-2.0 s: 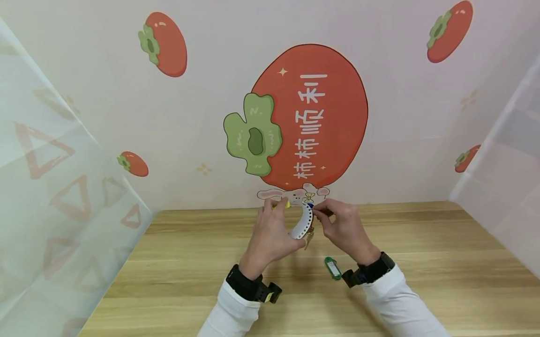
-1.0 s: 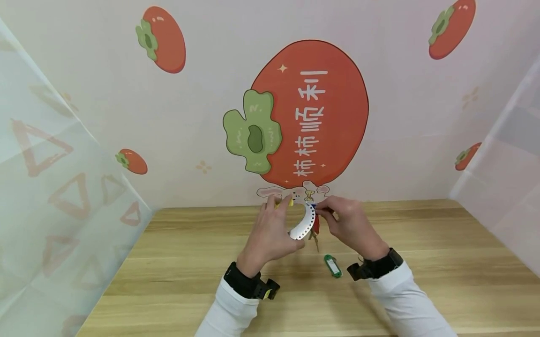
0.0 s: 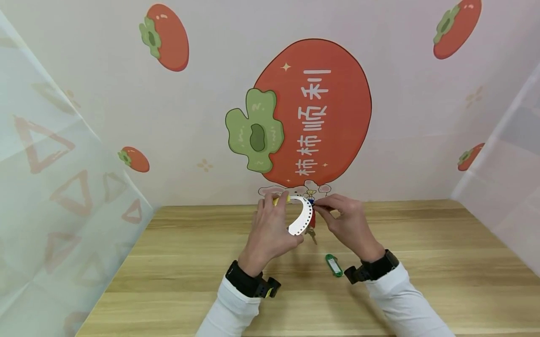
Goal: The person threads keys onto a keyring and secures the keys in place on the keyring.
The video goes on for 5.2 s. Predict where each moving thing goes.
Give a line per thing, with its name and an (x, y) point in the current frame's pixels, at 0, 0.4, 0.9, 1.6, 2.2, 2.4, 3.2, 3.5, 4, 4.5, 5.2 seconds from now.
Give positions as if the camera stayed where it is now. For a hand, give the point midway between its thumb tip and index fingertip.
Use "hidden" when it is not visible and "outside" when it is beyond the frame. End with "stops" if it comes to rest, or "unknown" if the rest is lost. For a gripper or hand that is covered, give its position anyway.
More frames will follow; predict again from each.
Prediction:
key with red tag: (313, 223) (310, 224) (311, 222) (304, 217) stops
key with green tag: (334, 265) (334, 265) (334, 265) (334, 265) (334, 265) (334, 265) (334, 256) (329, 239) (325, 231) (324, 224) (317, 227)
right hand: (311, 209) (310, 210) (318, 206) (329, 241) (326, 263) (327, 263) (326, 241) (322, 231) (319, 222) (322, 211) (315, 211)

